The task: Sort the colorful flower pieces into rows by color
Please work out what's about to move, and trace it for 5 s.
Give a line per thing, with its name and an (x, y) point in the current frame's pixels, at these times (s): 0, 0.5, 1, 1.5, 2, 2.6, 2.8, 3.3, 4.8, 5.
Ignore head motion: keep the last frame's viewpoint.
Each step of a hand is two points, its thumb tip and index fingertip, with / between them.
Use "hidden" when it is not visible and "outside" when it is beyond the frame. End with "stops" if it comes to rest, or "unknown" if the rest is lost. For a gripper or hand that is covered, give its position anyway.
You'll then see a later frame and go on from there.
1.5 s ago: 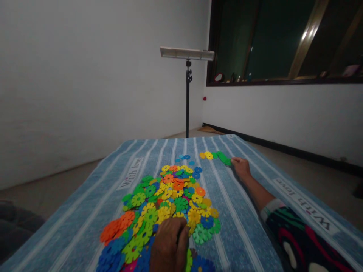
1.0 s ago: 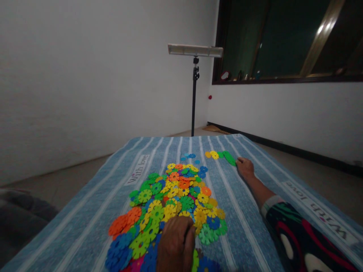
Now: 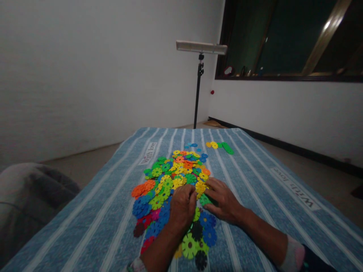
green flower piece: (205, 201) (205, 201) (205, 201) (205, 201) (205, 201) (205, 201) (210, 200) (210, 199) (234, 161) (234, 154)
right hand: (205, 206)/(203, 196) (204, 207)/(203, 197) (204, 207)/(204, 198) (212, 198)/(215, 199) (220, 193)/(225, 198) (215, 200)/(219, 206) (212, 199)/(213, 200) (209, 206)/(209, 199) (233, 160)/(233, 160) (233, 154)/(233, 154)

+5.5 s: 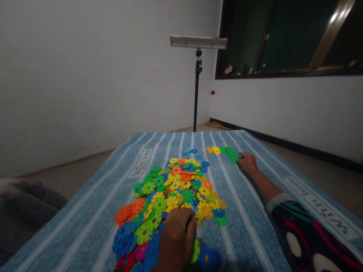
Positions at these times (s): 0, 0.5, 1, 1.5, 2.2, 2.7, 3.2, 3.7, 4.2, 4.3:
right hand: (238, 160)/(237, 155) (229, 161)/(233, 156) (229, 160)/(231, 156) (232, 163)/(237, 157) (233, 164)/(237, 164) (235, 167)/(240, 167) (238, 186)/(239, 188) (229, 209)/(226, 210) (228, 215)/(225, 216) (229, 215)/(225, 216)

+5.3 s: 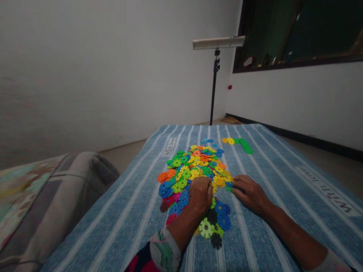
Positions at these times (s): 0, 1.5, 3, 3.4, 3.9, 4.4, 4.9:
pile of colorful flower pieces: (196, 184) (196, 184) (197, 186) (197, 180) (196, 175) (195, 179) (196, 175)
left hand: (209, 186)/(211, 186) (211, 189)/(213, 192) (236, 248)/(239, 236) (223, 215)/(223, 210) (216, 185)/(214, 183) (204, 240)/(214, 214) (206, 204)/(210, 193)

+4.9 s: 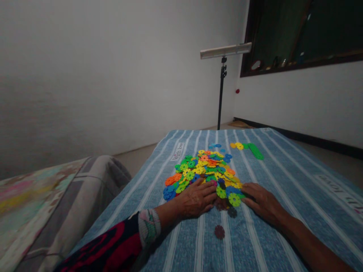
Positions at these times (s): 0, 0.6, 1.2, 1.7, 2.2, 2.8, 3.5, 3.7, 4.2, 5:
left hand: (214, 209)/(219, 199) (229, 207)/(230, 200) (235, 205)/(236, 194) (195, 158)/(195, 155) (190, 162)/(190, 163) (181, 156)/(181, 161) unknown
right hand: (243, 198)/(239, 194) (244, 198)/(238, 193) (244, 199)/(238, 193) (244, 198)/(239, 193) (244, 198)/(239, 193) (242, 198)/(238, 193) (238, 194)/(236, 196) (235, 196)/(232, 197) (230, 203)/(226, 206) (232, 199)/(226, 196)

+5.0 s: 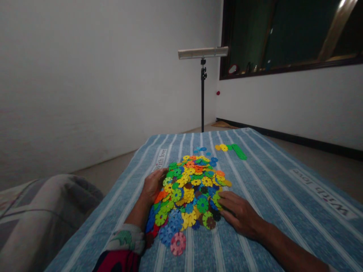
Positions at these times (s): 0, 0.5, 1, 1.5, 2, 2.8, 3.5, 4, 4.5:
right hand: (223, 211)/(217, 208) (222, 215)/(218, 217) (221, 221)/(217, 224) (224, 207)/(221, 212) (225, 204)/(221, 207) (207, 202)/(209, 208) (203, 178)/(201, 174) (203, 182)/(203, 185) (202, 185)/(200, 186)

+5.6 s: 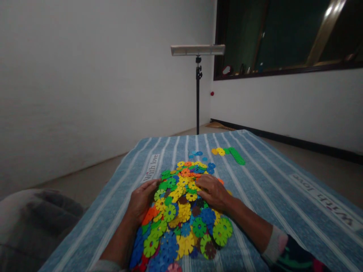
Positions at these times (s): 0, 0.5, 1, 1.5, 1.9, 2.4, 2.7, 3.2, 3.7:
yellow flower piece: hidden (201, 188) (225, 175) (233, 180) (224, 154) stops
right hand: (198, 191)/(200, 194) (201, 192)/(196, 185) (224, 177)/(221, 171) (236, 178)/(233, 182) (226, 154)/(222, 154) (216, 152)/(218, 151) (220, 152)/(218, 151) (217, 171)/(214, 173) (214, 176)/(212, 179)

